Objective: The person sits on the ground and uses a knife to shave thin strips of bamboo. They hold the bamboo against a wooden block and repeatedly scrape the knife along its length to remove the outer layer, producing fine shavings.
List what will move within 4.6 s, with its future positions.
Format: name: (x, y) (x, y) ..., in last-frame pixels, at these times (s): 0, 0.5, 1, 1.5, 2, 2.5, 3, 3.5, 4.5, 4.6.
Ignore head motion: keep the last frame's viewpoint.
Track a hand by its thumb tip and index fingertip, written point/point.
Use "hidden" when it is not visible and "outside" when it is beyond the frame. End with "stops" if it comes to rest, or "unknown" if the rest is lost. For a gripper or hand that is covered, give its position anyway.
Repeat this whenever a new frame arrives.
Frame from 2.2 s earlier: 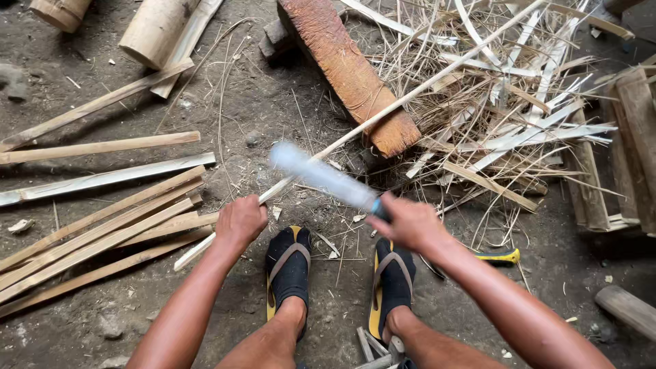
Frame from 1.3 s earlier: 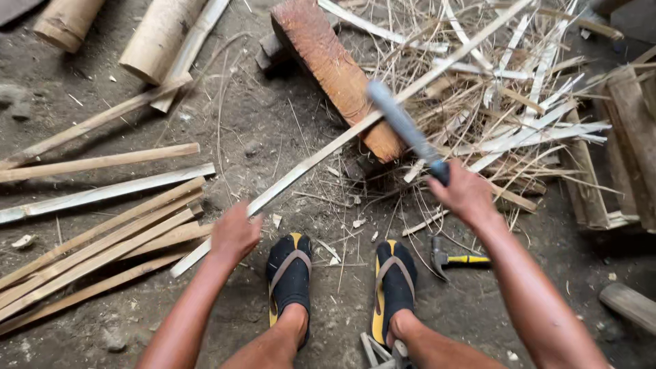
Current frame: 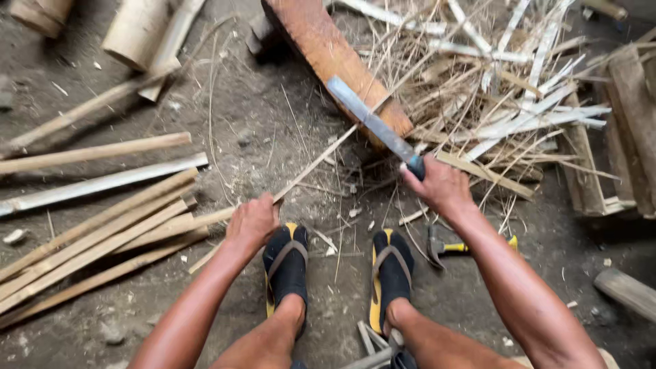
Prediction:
long knife with dark handle: (377, 127) (391, 105) (444, 89) (422, 99) (443, 82) (328, 172) (322, 185) (407, 108) (397, 108) (391, 106)
thin tan bamboo strip: (343, 138) (326, 137) (339, 139) (329, 139) (330, 141) (345, 135) (341, 139) (306, 153) (278, 181) (280, 181)
left hand: (272, 203)/(265, 206) (230, 225)/(220, 224) (226, 231)/(217, 231) (224, 227)/(215, 229) (221, 238)/(207, 247) (271, 206)/(262, 216) (243, 224)/(230, 230) (288, 167)/(285, 180) (255, 192)/(250, 217) (270, 176)/(277, 192)
right hand: (389, 178)/(413, 177) (412, 151)/(425, 159) (455, 132)/(474, 146) (425, 152)/(441, 162) (447, 134)/(468, 145) (361, 211)/(384, 208) (370, 215)/(391, 202) (416, 157)/(437, 164) (419, 152)/(439, 154) (406, 157)/(428, 161)

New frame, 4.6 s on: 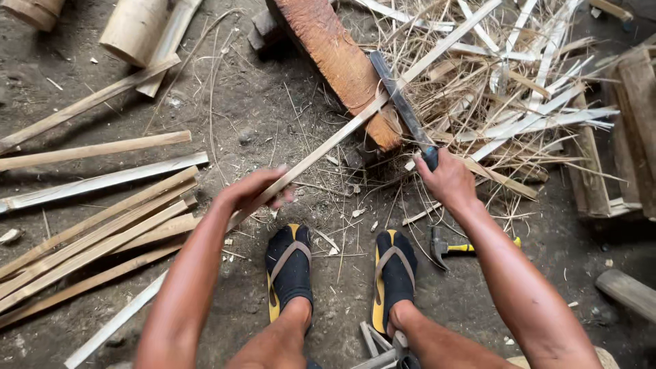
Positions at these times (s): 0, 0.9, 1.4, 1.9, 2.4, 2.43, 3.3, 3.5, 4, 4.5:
long knife with dark handle: (403, 108) (458, 95) (454, 93) (343, 160) (409, 125) (406, 116) (330, 182) (361, 146) (349, 167) (372, 130)
thin tan bamboo strip: (289, 177) (243, 208) (223, 213) (257, 199) (248, 207) (246, 202) (281, 190) (276, 190) (258, 209) (266, 185)
left hand: (279, 171)/(285, 188) (246, 203)/(236, 223) (220, 215)/(216, 225) (285, 181)/(279, 191) (254, 205)/(245, 207) (254, 204)/(245, 208) (290, 181)/(280, 189) (281, 185)/(275, 192) (240, 225)/(234, 225) (280, 190)/(273, 194)
right hand: (416, 159)/(437, 164) (457, 143)/(475, 148) (463, 142)/(474, 146) (381, 201)/(403, 197) (420, 171)/(442, 169) (417, 173)/(439, 172) (377, 212)/(398, 205) (384, 195)/(407, 195) (394, 202)/(413, 195) (399, 184)/(422, 185)

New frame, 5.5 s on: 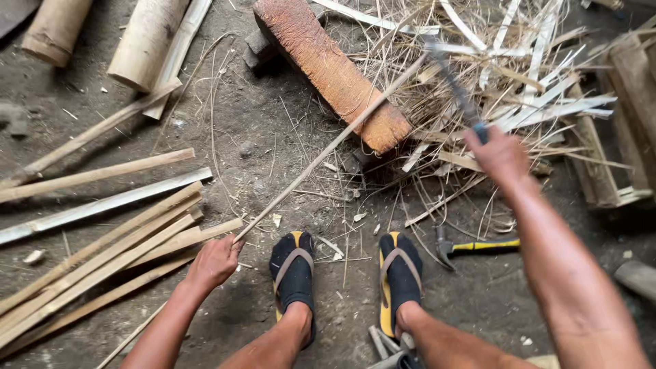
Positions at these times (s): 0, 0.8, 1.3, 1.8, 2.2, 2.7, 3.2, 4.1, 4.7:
long knife with dark handle: (457, 90) (490, 130) (472, 110) (343, 217) (274, 227) (310, 217) (311, 208) (353, 214) (368, 181)
thin tan bamboo strip: (256, 220) (273, 202) (153, 60) (188, 91) outside (11, 297) (12, 308) outside outside
left hand: (239, 243)/(233, 247) (256, 227)/(246, 214) (166, 86)/(173, 100) (204, 71)/(229, 94) (107, 213)/(182, 228) (94, 256)/(172, 259) (80, 252)/(163, 255) (2, 158)/(84, 94) unknown
right hand: (461, 134)/(478, 146) (479, 160)/(488, 166) (504, 214)/(515, 190) (363, 284)/(373, 263) (323, 327)/(336, 290) (335, 301)/(349, 276) (330, 296)/(345, 268) (352, 258)/(364, 229) (366, 209)/(376, 194)

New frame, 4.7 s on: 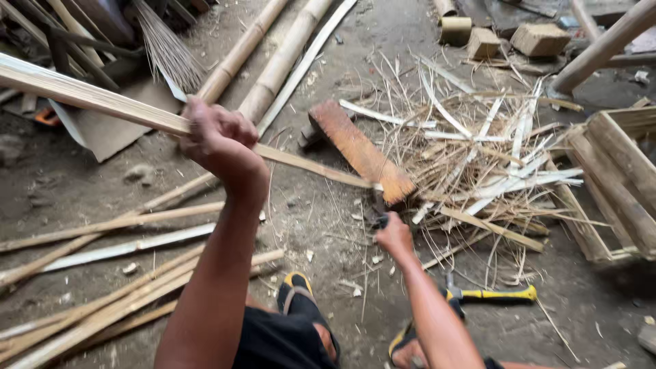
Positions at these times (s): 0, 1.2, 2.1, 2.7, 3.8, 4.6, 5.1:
long knife with dark handle: (375, 200) (346, 188) (350, 200) (375, 189) (388, 201) (348, 161) (390, 211)
thin tan bamboo strip: (184, 127) (210, 123) (218, 129) (188, 119) (217, 98) (248, 112) (221, 113)
left hand: (190, 97)/(217, 113) (209, 124)/(245, 135) (258, 110)/(264, 144) (190, 95)/(209, 129) (200, 80)/(237, 89) (278, 110)/(279, 147) (230, 95)/(250, 127)
right hand: (374, 220)/(382, 211) (350, 254)/(360, 242) (353, 249)/(361, 237) (382, 238)/(385, 226) (390, 245)/(401, 235) (370, 239)/(379, 232) (391, 245)/(400, 236)

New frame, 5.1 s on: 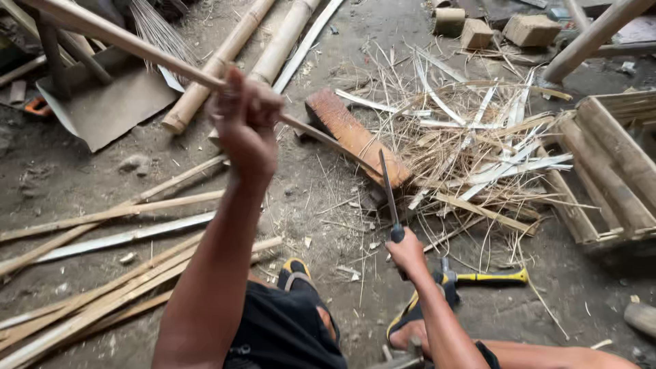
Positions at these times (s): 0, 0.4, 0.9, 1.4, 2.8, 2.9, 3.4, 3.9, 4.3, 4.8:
long knife with dark handle: (390, 195) (362, 145) (400, 180) (367, 174) (303, 173) (326, 162) (400, 167) (425, 139) (415, 153) (334, 195)
thin tan bamboo strip: (215, 84) (252, 88) (227, 69) (143, 127) hidden hidden hidden hidden hidden hidden
wide pale bamboo strip: (118, 239) (118, 239) (118, 239) (118, 239) (8, 189) (17, 177) (240, 124) (284, 114) (368, 94) (373, 114)
left hand: (224, 65)/(246, 100) (279, 82)/(292, 119) (213, 56)/(244, 91) (244, 130)/(244, 130) (179, 195)/(166, 185) (180, 182)/(182, 190) (284, 173)/(272, 141) (328, 166)/(314, 131) (306, 194)/(303, 193) (311, 207)/(306, 207)
right hand: (389, 228)/(398, 220) (363, 219)/(376, 210) (396, 223)/(403, 214) (365, 222)/(375, 214) (319, 225)/(326, 216) (343, 212)/(348, 206) (395, 187)/(400, 185) (400, 173)/(408, 174) (407, 194)/(418, 188) (398, 205)/(394, 194)

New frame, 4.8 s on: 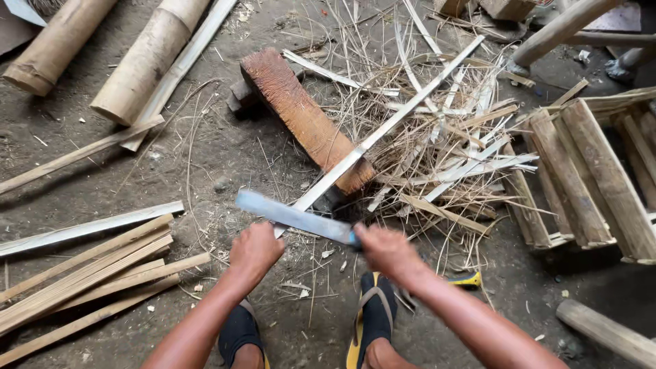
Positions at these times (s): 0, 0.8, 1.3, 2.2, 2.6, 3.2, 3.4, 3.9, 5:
long knife with dark handle: (299, 219) (353, 160) (356, 167) (376, 149) (315, 195) (313, 207) (369, 162) (364, 159) (375, 149)
wide pale bamboo strip: (367, 145) (343, 142) (355, 150) (339, 144) (345, 149) (351, 154) (341, 155) (320, 168) (235, 209)
left hand: (272, 239)/(264, 237) (253, 238)/(237, 237) (255, 243)/(245, 239) (231, 255)/(226, 250) (239, 256)/(230, 256) (244, 260)/(237, 258) (225, 265)/(217, 263) (241, 247)/(232, 243) (225, 239)/(220, 232)
right hand: (377, 231)/(371, 217) (401, 209)/(401, 194) (389, 225)/(395, 203) (403, 210)/(409, 197) (374, 233)/(375, 214) (370, 246)/(368, 228) (402, 212)/(407, 197) (392, 220)/(396, 205) (396, 215)/(399, 200)

